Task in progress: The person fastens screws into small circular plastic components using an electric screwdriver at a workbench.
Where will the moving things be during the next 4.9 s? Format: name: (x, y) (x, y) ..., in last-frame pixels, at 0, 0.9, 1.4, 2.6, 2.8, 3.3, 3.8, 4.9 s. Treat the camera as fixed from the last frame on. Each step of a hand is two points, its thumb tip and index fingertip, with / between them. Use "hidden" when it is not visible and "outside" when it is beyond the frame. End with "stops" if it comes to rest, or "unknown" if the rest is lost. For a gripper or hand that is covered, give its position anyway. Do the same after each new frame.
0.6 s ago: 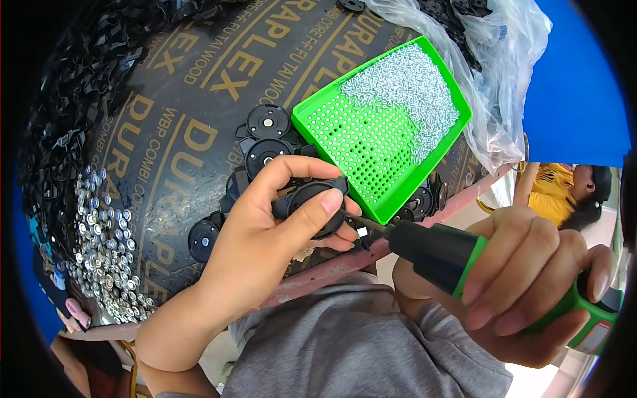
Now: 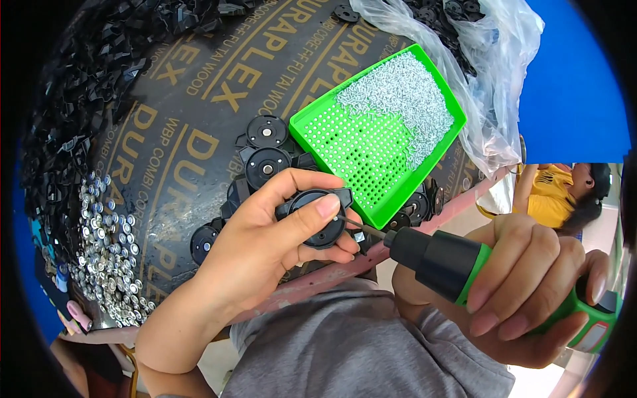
green electric screwdriver: (503, 281) (501, 283) (471, 280) (501, 182) (500, 184) (476, 283) (486, 286) (498, 192)
left hand: (328, 196)/(336, 186) (332, 212)/(330, 177) (333, 227)/(331, 192) (339, 227)/(345, 203) (334, 223)/(341, 206) (334, 222)/(341, 207) (335, 230)/(344, 213) (332, 221)/(336, 200)
right hand: (571, 338)/(587, 284) (568, 344)/(587, 292) (547, 338)/(558, 280) (486, 146)/(486, 103) (492, 144)/(490, 101) (553, 357)/(572, 292) (540, 361)/(559, 314) (498, 165)/(498, 117)

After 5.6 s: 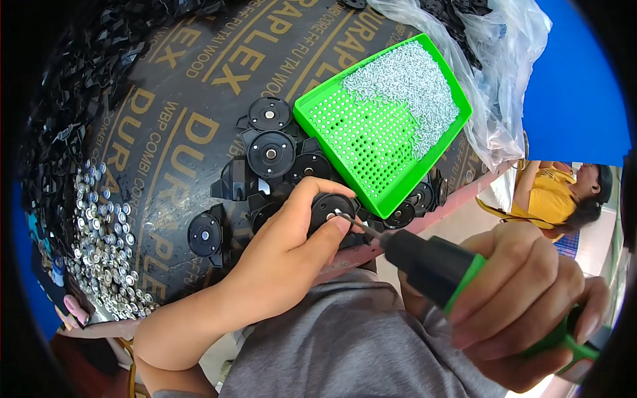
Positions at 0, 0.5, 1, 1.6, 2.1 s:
green electric screwdriver: (495, 297) (475, 293) (545, 233) (579, 146) (579, 146)
black round plastic component: (333, 214) (335, 216) (315, 210) (193, 271) hidden
black round plastic component: hidden hidden hidden (253, 278) (283, 254)
black round plastic component: (399, 214) (399, 214) (399, 214) (399, 214) (372, 223)
black round plastic component: (420, 197) (420, 197) (420, 197) (420, 197) (419, 222)
left hand: (342, 219)/(349, 197) (333, 227)/(341, 202) (326, 221)/(318, 193) (192, 267)/(191, 250) (287, 273)/(272, 190)
right hand: (563, 362)/(604, 307) (529, 373)/(559, 317) (596, 279)/(612, 235) (413, 222)/(452, 170) (384, 216)/(420, 190)

